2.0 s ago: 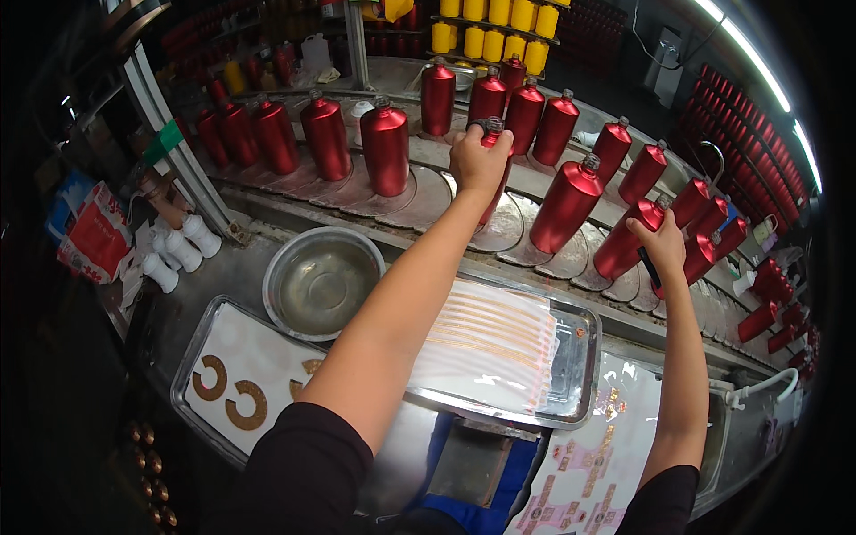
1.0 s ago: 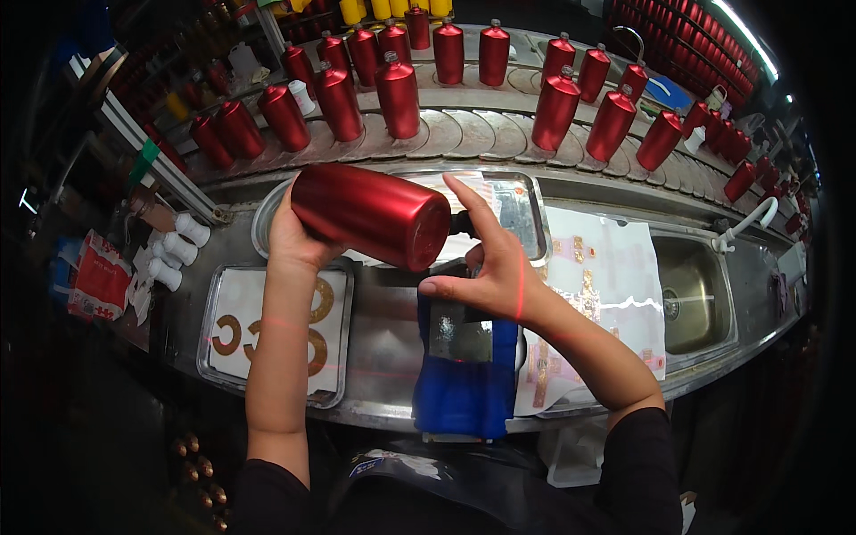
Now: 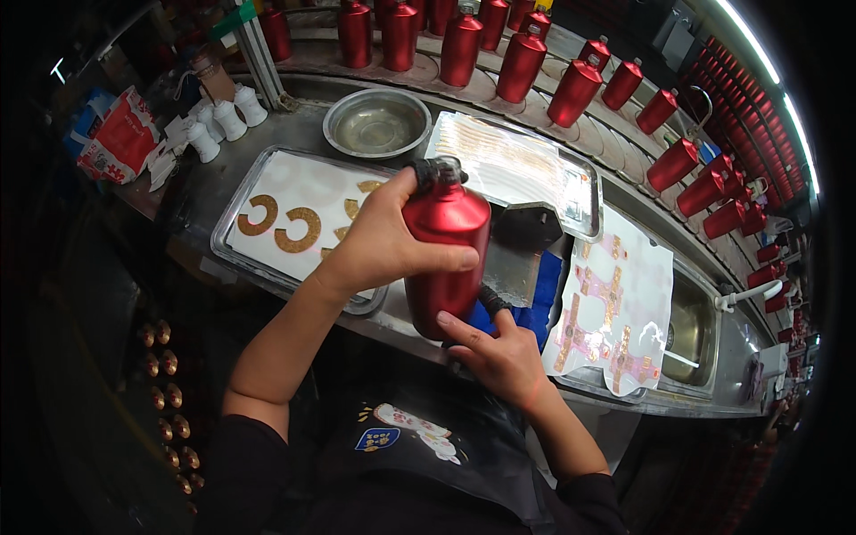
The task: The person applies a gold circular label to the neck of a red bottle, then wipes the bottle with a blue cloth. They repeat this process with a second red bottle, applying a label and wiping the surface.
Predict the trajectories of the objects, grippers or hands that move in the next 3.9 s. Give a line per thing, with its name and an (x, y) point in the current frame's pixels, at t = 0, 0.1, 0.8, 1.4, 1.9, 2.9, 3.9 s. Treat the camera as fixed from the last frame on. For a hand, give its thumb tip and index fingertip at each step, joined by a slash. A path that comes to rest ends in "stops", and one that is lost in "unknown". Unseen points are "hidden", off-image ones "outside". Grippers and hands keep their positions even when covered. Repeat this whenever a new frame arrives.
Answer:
red bottle: (445, 254) (442, 229) (423, 216) (425, 220) (430, 216) (430, 216) (425, 199)
gold C-shaped label: (364, 199) (364, 199) (364, 199) (288, 167) (269, 157) (420, 268) (443, 221)
left hand: (469, 252)/(447, 194) (464, 269)/(454, 198) (361, 211)/(339, 184) (275, 172)/(254, 159) (255, 154)/(244, 149) (362, 258)/(345, 212) (411, 214)/(406, 170)
right hand: (462, 348)/(441, 316) (464, 339)/(458, 303) (433, 264)/(465, 191) (441, 276)/(475, 208) (452, 279)/(489, 211) (449, 276)/(456, 247) (456, 218)/(471, 174)

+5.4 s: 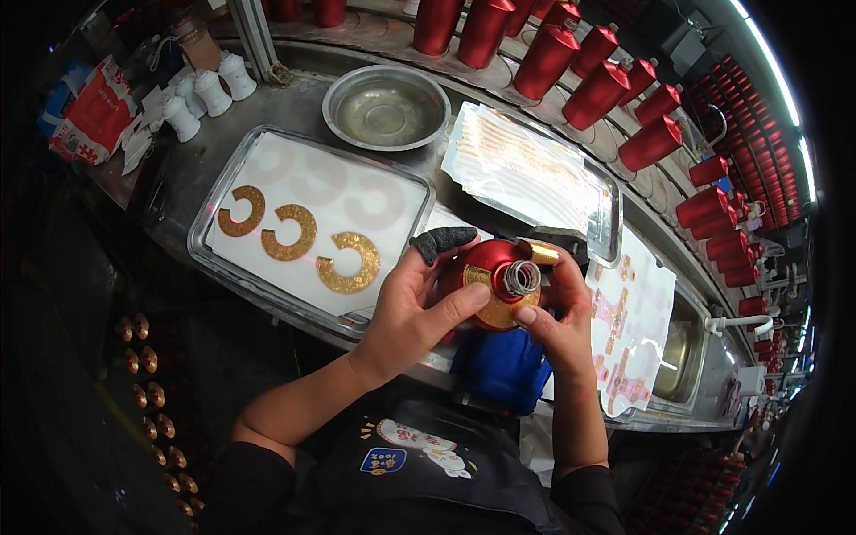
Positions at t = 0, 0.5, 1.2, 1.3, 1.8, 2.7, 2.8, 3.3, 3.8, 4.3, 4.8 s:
red bottle: (492, 278) (494, 282) (490, 283) (490, 283) (493, 284) (494, 281) (493, 279) (485, 277) (485, 277) (481, 286) (481, 299)
gold C-shaped label: (499, 304) (501, 306) (498, 309) (496, 310) (499, 309) (503, 306) (504, 304) (497, 300) (492, 296) (489, 306) (482, 314)
left hand: (476, 287)/(473, 236) (478, 299)/(475, 236) (487, 312)/(471, 237) (492, 319)/(474, 239) (493, 332)/(468, 241) (487, 352)/(468, 309) (486, 353)/(469, 313) (482, 348)/(465, 315) (504, 345)/(496, 322) (487, 345)/(481, 247) (478, 365)/(482, 259)
right hand: (509, 310)/(526, 243) (517, 310)/(527, 245) (527, 301)/(523, 246) (521, 305)/(521, 247) (520, 309)/(524, 247) (518, 308)/(521, 243) (518, 305)/(520, 246) (525, 275)/(516, 242) (534, 262)/(520, 241) (526, 284)/(521, 249) (523, 299)/(522, 270)

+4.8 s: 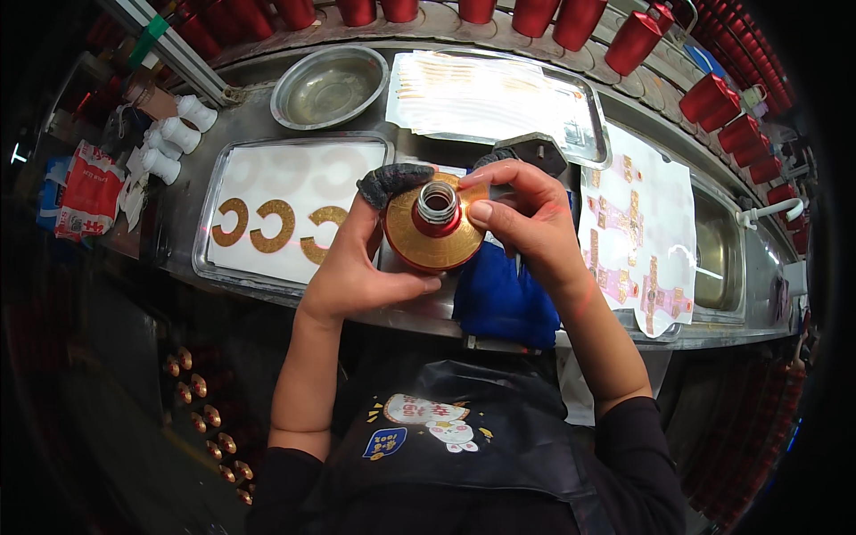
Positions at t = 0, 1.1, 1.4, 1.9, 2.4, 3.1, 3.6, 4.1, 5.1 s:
red bottle: (433, 225) (427, 226) (427, 226) (429, 224) (432, 222) (437, 227) (444, 220) (453, 214) (455, 208)
gold C-shaped label: (436, 239) (439, 245) (441, 243) (443, 237) (448, 232) (441, 240) (449, 236) (459, 228) (459, 222)
black scraper card: hidden hidden hidden (515, 258) (529, 230) (521, 214) (485, 250) (474, 251) (471, 235)
left hand: (450, 296)/(422, 185) (430, 252)/(426, 177) (442, 249)/(428, 172) (449, 242)/(431, 175) (453, 239)/(432, 176) (460, 268)/(438, 177) (461, 272)/(442, 171) (486, 252)/(436, 182) (476, 253)/(424, 171)
right hand: (473, 211)/(467, 183) (455, 241)/(463, 193) (461, 237)/(462, 195) (466, 227)/(463, 194) (522, 173)/(498, 180) (501, 193)/(506, 163) (496, 284)/(471, 266) (479, 289)/(453, 277) (479, 257)/(460, 241)

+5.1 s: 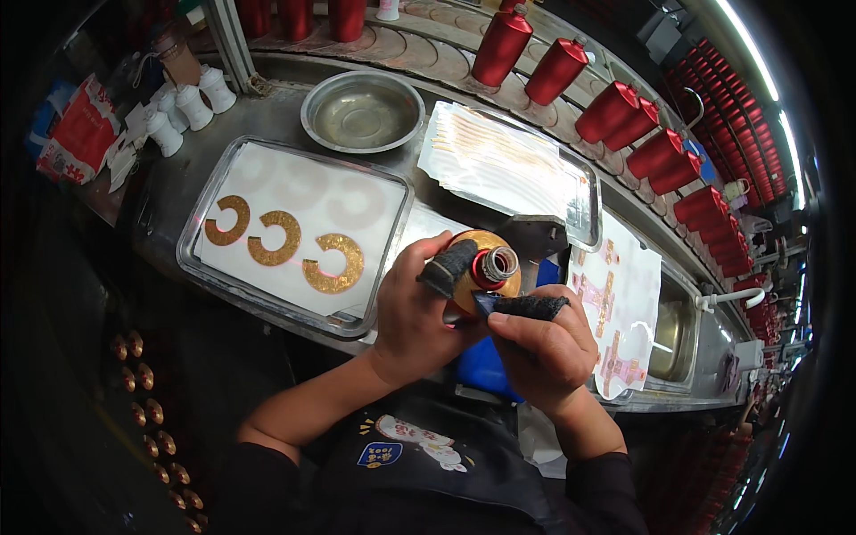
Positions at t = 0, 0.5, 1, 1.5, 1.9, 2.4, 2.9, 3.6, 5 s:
red bottle: (479, 274) (481, 280) (481, 285) (478, 285) (482, 294) (471, 295) (473, 299) (479, 288) (466, 248)
gold C-shaped label: (480, 288) (477, 291) (471, 296) (469, 299) (473, 311) (471, 314) (478, 318) (476, 306) (461, 235)
black scraper card: (499, 306) (495, 307) (440, 354) (516, 342) (527, 257) (528, 265) (496, 241) (534, 234) (562, 301)
left hand: (483, 315)/(465, 238) (483, 324)/(463, 239) (501, 322)/(457, 250) (482, 318)/(457, 253) (468, 357)/(475, 245) (460, 348)/(477, 254) (465, 353)/(456, 247) (481, 344)/(472, 258) (491, 285)/(442, 200)
right hand: (497, 324)/(495, 312) (492, 330)/(493, 317) (453, 375)/(440, 357) (494, 351)/(503, 336) (520, 256)/(530, 238) (513, 260)/(522, 240) (476, 252)/(476, 226) (523, 241)/(531, 224) (567, 288)/(567, 276)

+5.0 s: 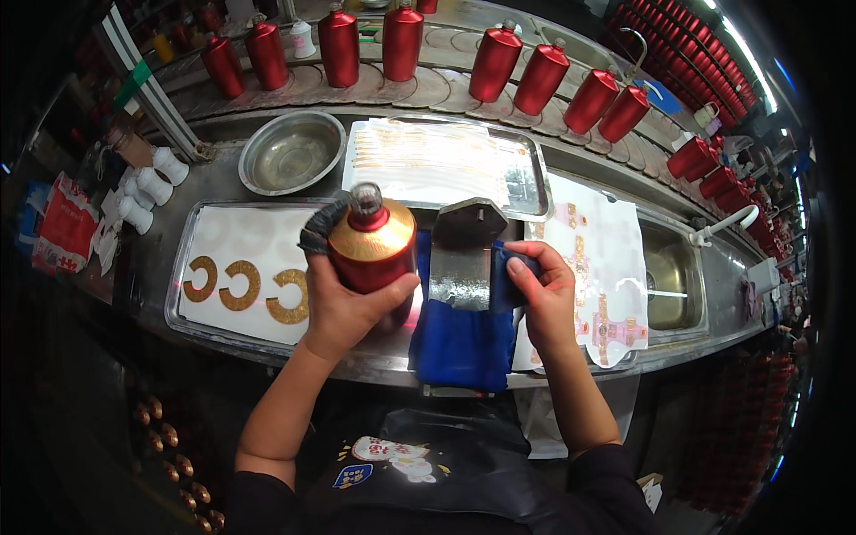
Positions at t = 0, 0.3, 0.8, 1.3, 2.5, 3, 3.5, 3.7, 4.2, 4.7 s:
red bottle: (373, 250) (476, 326) (474, 314) (475, 305) (475, 304) (480, 307) stops
gold C-shaped label: (373, 239) (479, 256) (470, 249) (473, 244) (470, 242) hidden hidden hidden hidden hidden
black scraper card: (511, 278) (536, 368) (528, 353) (530, 356) (524, 363) (563, 260) (542, 383) (529, 426) (529, 422) (539, 417)
thin gold strip label: hidden hidden hidden hidden hidden hidden (507, 360) (480, 386) (479, 373) (491, 372)
left hand: (416, 280)/(349, 212) (514, 293)/(456, 266) (508, 279)/(447, 265) (403, 215)/(366, 212) (337, 169)/(319, 165) (529, 173)/(523, 147) (480, 352)/(470, 312) (451, 382)/(439, 375) (439, 369)/(420, 326) (466, 377)/(434, 304)
right hand: (511, 263)/(510, 251) (499, 379)/(517, 302) (490, 354)/(503, 294) (494, 362)/(512, 292) (487, 361)/(506, 291) (551, 216)/(537, 169) (529, 367)/(529, 364) (504, 387)/(511, 387) (510, 377)/(518, 380) (519, 373)/(524, 375)

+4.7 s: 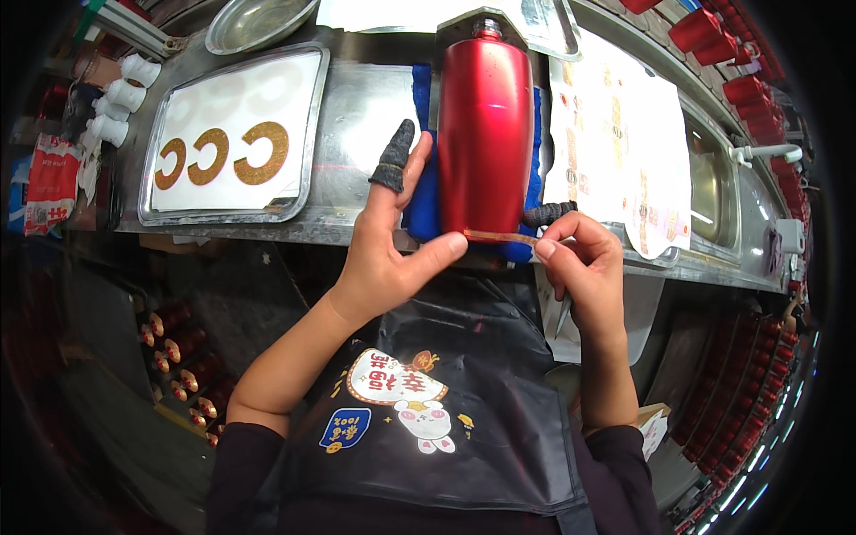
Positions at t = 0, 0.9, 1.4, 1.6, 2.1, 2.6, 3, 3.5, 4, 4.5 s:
black scraper card: (562, 313) (552, 318) (552, 323) (551, 325) (547, 322) (548, 320) (550, 328) (543, 322) (542, 318) (536, 310)
left hand: (462, 241)/(418, 136) (451, 223)/(415, 135) (476, 239)/(431, 142) (471, 239)/(425, 144) (434, 218)/(413, 139) (460, 239)/(418, 141) (463, 240)/(424, 142) (448, 277)/(445, 226) (434, 271)/(450, 245) (467, 258)/(493, 239)
right hand: (539, 244)/(546, 248) (535, 245)/(541, 254) (537, 251)/(544, 257) (533, 252)/(540, 258) (530, 250)/(535, 258) (528, 252)/(535, 258) (527, 259)/(533, 264) (521, 252)/(530, 261) (522, 248)/(530, 257) (518, 244)/(525, 251)

